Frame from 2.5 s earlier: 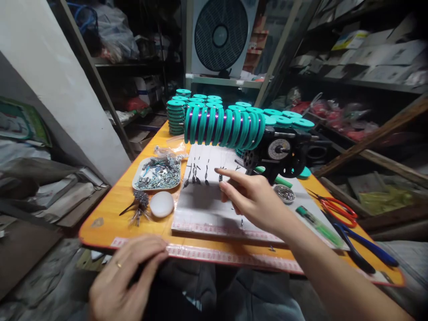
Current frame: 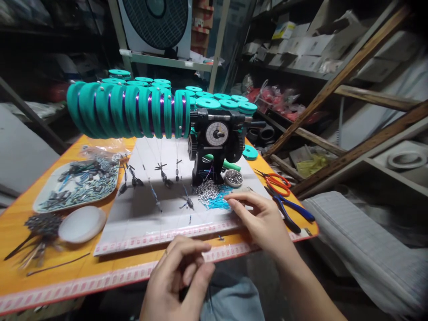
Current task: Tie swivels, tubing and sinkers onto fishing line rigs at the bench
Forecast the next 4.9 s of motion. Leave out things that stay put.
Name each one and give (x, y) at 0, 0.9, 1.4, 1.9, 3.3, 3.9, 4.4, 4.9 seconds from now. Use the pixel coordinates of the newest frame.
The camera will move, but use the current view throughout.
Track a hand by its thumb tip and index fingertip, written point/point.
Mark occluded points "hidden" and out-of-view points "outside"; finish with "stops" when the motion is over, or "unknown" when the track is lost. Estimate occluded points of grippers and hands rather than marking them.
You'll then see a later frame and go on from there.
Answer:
fishing line rig with sinker: (158, 205) (169, 195) (164, 203) (151, 212) (142, 210) (140, 215) (143, 213) (146, 210)
small blue tubing piece: hidden hidden (210, 246) hidden hidden (157, 291) (177, 275) (174, 278)
left hand: (211, 251)/(211, 246) (217, 216)/(219, 227) (212, 241)/(211, 256) (184, 273)/(184, 287) (171, 294)/(176, 297) (148, 283)/(149, 285) (161, 288)/(162, 295) (163, 289)/(165, 298)
right hand: (229, 200)/(224, 202) (230, 205)/(224, 205) (211, 239)/(207, 244) (188, 277)/(187, 273) (183, 291)/(169, 291) (153, 302)/(152, 276) (170, 279)/(165, 280) (165, 283)/(163, 286)

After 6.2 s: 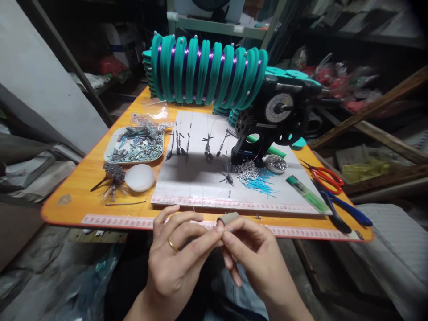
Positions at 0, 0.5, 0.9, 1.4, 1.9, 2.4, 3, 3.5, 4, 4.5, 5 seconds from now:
fishing line rig with sinker: (187, 148) (196, 160) (196, 172) (197, 172) (196, 172) (196, 172) (194, 174) (193, 175) (196, 175) (195, 173) (192, 170)
small blue tubing piece: (224, 238) (222, 240) (221, 241) (222, 234) (221, 234) (220, 233) (218, 240) (219, 240) (226, 251) (226, 249) hidden
left hand: (210, 233)/(226, 233) (208, 234)/(221, 246) (205, 242)/(219, 244) (207, 235)/(218, 234) unknown
right hand: (220, 233)/(219, 239) (223, 235)/(222, 239) (223, 239)/(223, 244) (266, 197)/(254, 188) (283, 160)/(274, 160) (249, 227)/(255, 233) (226, 241)/(243, 243) (227, 240)/(254, 247) (222, 275)/(242, 246) (230, 250)/(239, 254) (226, 217)/(223, 225)

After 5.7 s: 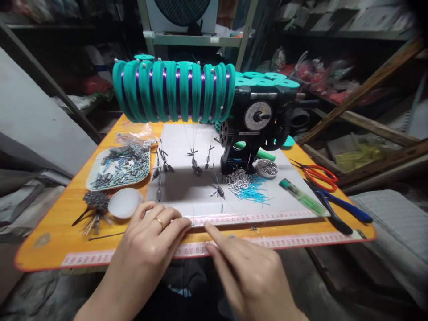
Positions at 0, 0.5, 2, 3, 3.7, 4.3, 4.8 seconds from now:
fishing line rig with sinker: (159, 193) (172, 191) (169, 194) (182, 203) (175, 203) (176, 211) (163, 214)
left hand: (184, 226)/(191, 226) (189, 230)/(196, 224) (184, 226)/(192, 224) (190, 266)/(183, 263) (176, 272)/(177, 265) (166, 273)/(166, 272) (170, 278)/(158, 262)
right hand: (220, 245)/(209, 222) (246, 241)/(235, 217) (252, 242)/(242, 217) (205, 275)/(193, 275) (197, 258)/(183, 265) (185, 265)/(162, 261) (180, 271)/(164, 283)

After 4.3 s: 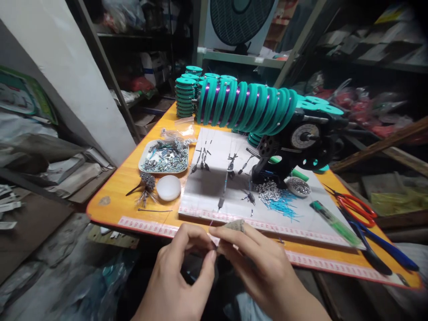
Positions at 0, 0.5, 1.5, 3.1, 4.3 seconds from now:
fishing line rig with sinker: (221, 202) (211, 201) (224, 194) (271, 203) (227, 194)
small blue tubing piece: hidden hidden (222, 245) (271, 264) (240, 247)
left hand: (207, 251)/(212, 248) (211, 255)/(205, 238) (219, 249)/(221, 255) (279, 268)/(264, 277) (244, 249)/(241, 259)
right hand: (227, 247)/(211, 238) (226, 250)/(213, 255) (316, 248)/(331, 226) unknown

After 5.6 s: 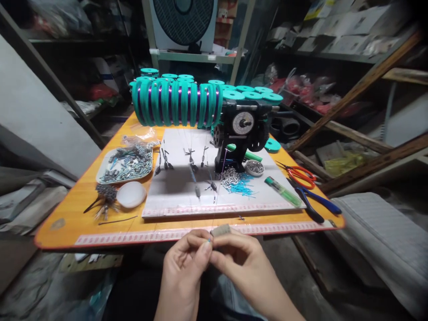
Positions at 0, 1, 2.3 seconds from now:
fishing line rig with sinker: (197, 191) (189, 197) (213, 196)
left hand: (212, 242)/(210, 253) (201, 250)/(216, 258) (197, 241)/(212, 247)
right hand: (207, 252)/(206, 253) (227, 250)/(209, 251) (216, 231)/(204, 238)

